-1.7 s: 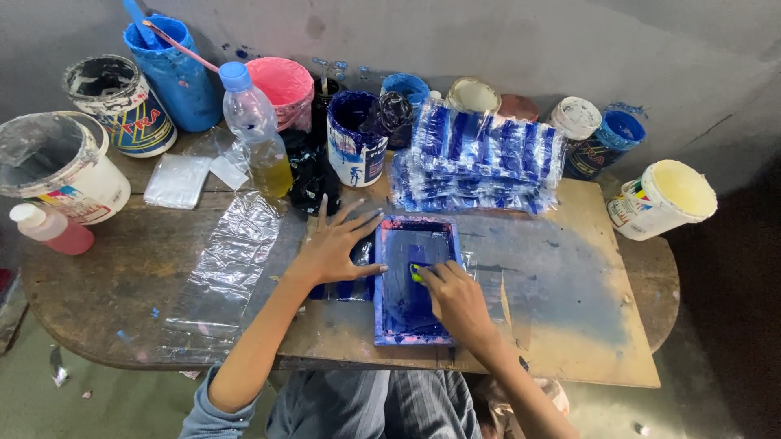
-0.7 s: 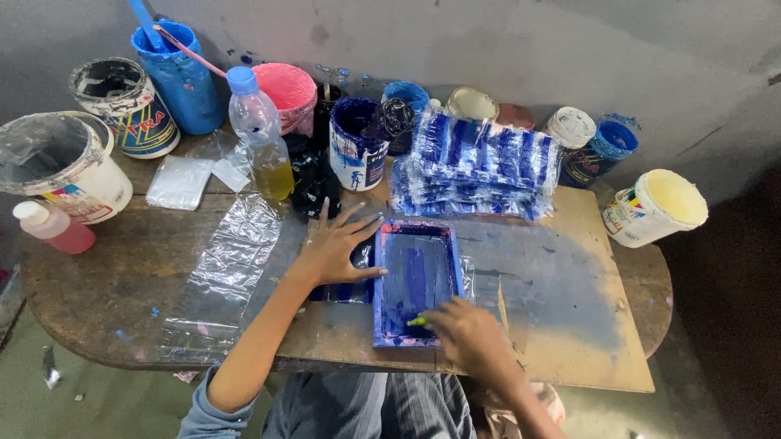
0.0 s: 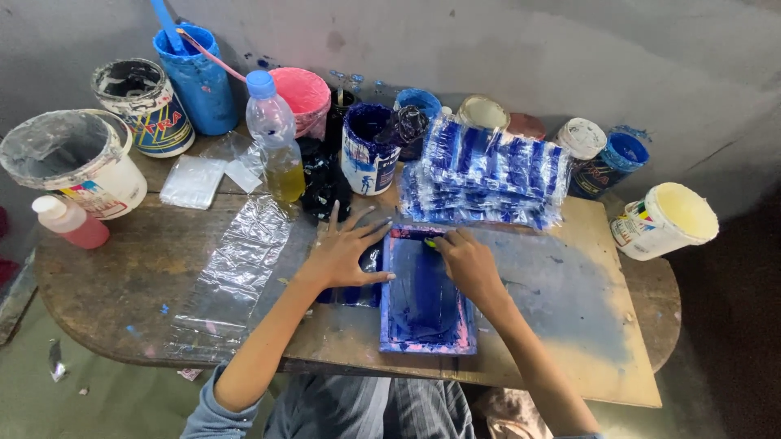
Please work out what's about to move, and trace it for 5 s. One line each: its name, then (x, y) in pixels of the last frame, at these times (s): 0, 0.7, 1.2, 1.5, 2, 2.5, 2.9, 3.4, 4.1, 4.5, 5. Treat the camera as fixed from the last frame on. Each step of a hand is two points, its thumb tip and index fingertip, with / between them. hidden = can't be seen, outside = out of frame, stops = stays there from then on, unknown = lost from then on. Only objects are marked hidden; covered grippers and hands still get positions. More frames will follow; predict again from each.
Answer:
small yellow squeegee: (431, 244) (435, 275) (429, 306) (417, 316) (438, 245) (427, 245) (413, 274) (422, 320) (431, 251) (421, 286) (432, 311)
right hand: (442, 247)/(437, 247) (448, 286)/(440, 278) (437, 320)/(431, 304) (420, 329)/(420, 313) (437, 252)/(441, 249) (428, 251)/(427, 248) (422, 277)/(416, 276) (434, 319)/(429, 321) (435, 259)/(435, 253) (435, 292)/(425, 289) (442, 315)/(427, 311)

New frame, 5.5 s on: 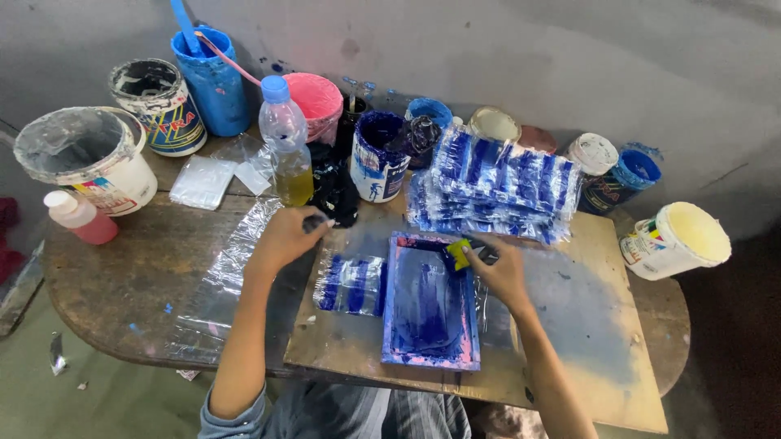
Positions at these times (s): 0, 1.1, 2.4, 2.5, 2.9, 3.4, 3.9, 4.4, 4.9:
left hand: (330, 228)/(326, 228) (333, 252)/(325, 257) stops
right hand: (461, 250)/(467, 237) (465, 279)/(466, 247) (469, 277)/(477, 241) (469, 277)/(476, 241) (469, 277)/(477, 240) stops

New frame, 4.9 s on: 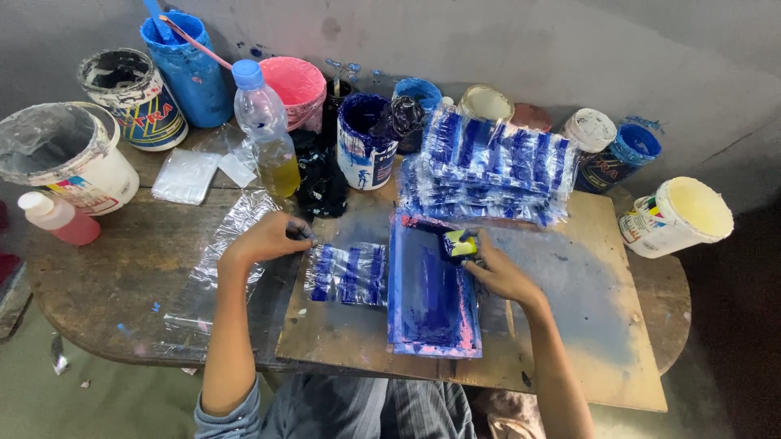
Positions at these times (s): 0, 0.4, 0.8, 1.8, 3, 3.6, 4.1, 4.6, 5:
small yellow squeegee: (460, 244) (476, 240) (556, 219) (470, 245) (470, 247) (470, 246) (470, 247) (471, 246) (470, 236)
blue screen printing frame: (434, 284) (453, 284) (523, 259) (439, 289) stops
left hand: (321, 244)/(311, 247) (321, 242)/(309, 251) (311, 237)/(303, 245) (312, 225)/(307, 226) (304, 222)/(303, 222) (305, 222)/(303, 222) (306, 221)/(304, 219) (320, 222)/(317, 220) (365, 245)/(363, 222)
right hand: (466, 263)/(478, 228) (472, 263)/(487, 226) (560, 241)/(560, 215) (469, 268)/(481, 236) (468, 272)/(482, 237) (471, 270)/(487, 236) (470, 270)/(483, 241) (471, 247)/(481, 235) (484, 236)/(490, 222)

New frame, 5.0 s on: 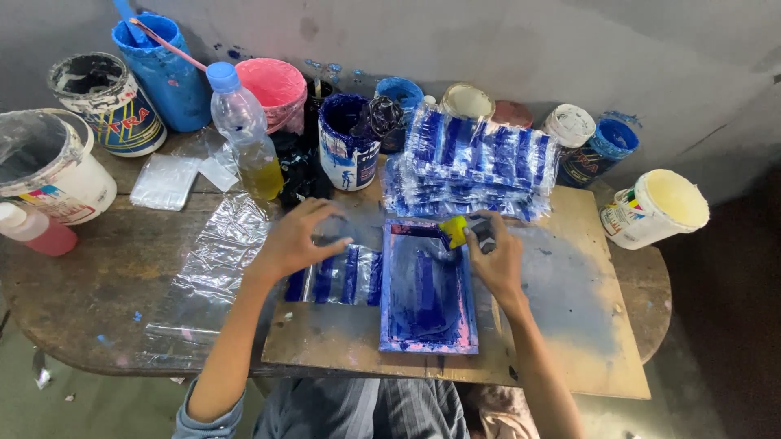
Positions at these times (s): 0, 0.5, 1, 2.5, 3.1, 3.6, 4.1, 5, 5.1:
small yellow squeegee: (454, 232) (440, 233) (436, 236) (425, 316) (437, 240) (435, 280) (416, 321) (421, 254) (419, 264)
left hand: (348, 244)/(346, 221) (397, 296)/(399, 218) (397, 299)/(396, 224) (389, 299)/(392, 223) (394, 299)/(392, 225) (395, 299)/(391, 228) (389, 299)/(391, 224) (396, 298)/(393, 225) (396, 298)/(394, 225)
right hand: (468, 231)/(473, 217) (450, 234)/(448, 226) (444, 241)/(443, 236) (443, 325)/(431, 310) (443, 245)/(446, 244) (446, 290)/(443, 285) (424, 335)/(422, 321) (432, 258)/(431, 258) (432, 269)/(428, 269)

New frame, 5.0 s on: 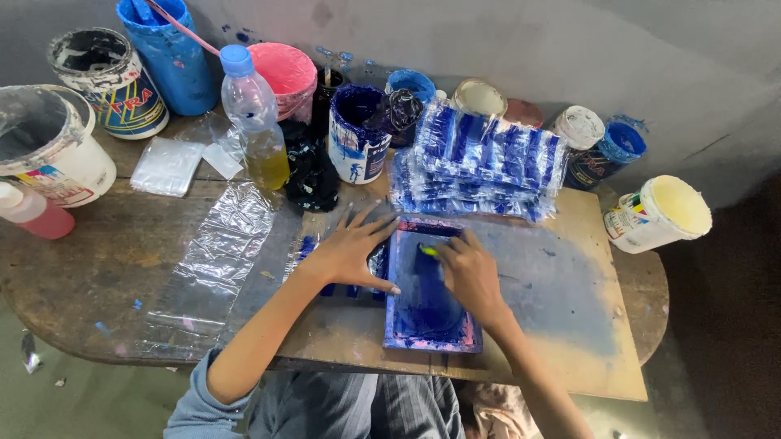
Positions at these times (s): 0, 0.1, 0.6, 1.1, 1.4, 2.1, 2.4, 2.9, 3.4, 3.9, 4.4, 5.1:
small yellow squeegee: (428, 251) (426, 261) (425, 330) (462, 239) (464, 244) (463, 247) (464, 247) (465, 248) (468, 247) (467, 247) (469, 246) (574, 245)
blue screen printing frame: (432, 284) (432, 284) (432, 284) (432, 284) (432, 284) (430, 285) (431, 286) (434, 286) (438, 285) (437, 284) (441, 283) (543, 277)
left hand: (404, 296)/(402, 221) (405, 296)/(403, 221) (395, 297)/(398, 219) (341, 213)/(342, 205) (310, 217)/(300, 223) (324, 235)/(314, 236) (324, 234)/(312, 238) (325, 235)/(314, 239) (326, 235)/(316, 241) (326, 234)/(311, 241) (327, 234)/(315, 241) (329, 226)/(323, 236)
right hand: (439, 256)/(438, 255) (439, 267)/(434, 266) (450, 339)/(431, 326) (466, 239)/(469, 222) (466, 244)/(471, 230) (463, 270)/(470, 225) (467, 272)/(466, 229) (469, 270)/(467, 231) (473, 267)/(471, 231) (474, 267)/(472, 233) (476, 264)/(473, 230) (563, 270)/(572, 233)

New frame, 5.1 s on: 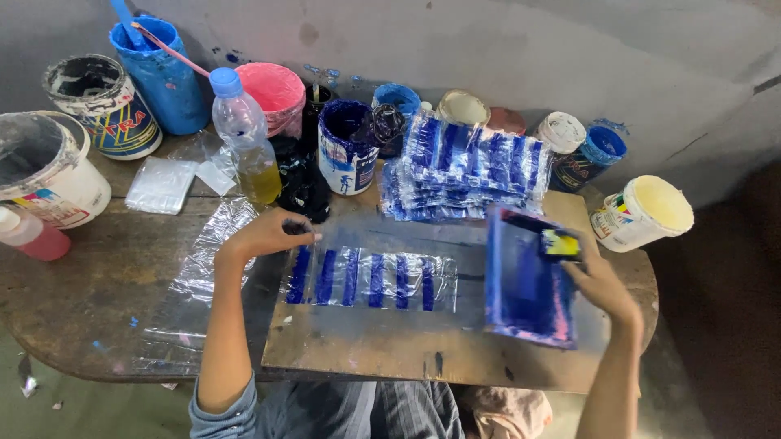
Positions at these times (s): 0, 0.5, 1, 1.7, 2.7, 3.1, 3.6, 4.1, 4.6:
small yellow squeegee: (560, 244) (587, 252) (582, 254) (476, 252) (478, 249) (471, 250) (469, 252) (471, 249) (455, 238)
blue screen printing frame: (532, 277) (564, 283) (556, 284) (446, 291) (449, 286) (444, 286) stops
left hand: (321, 235)/(315, 245) (314, 231)/(313, 234) (311, 230)/(307, 231) (306, 224)/(306, 224) (307, 228)/(302, 229) (312, 224)/(306, 226) (319, 225)/(317, 220) (391, 294)/(401, 259) (393, 299)/(405, 265)
right hand: (550, 269)/(557, 232) (591, 266)/(597, 237) (583, 267)/(587, 239) (480, 275)/(478, 242) (481, 273)/(481, 239) (474, 274)/(474, 241) (475, 274)/(473, 241) (468, 252)/(477, 234) (463, 246)/(458, 226)

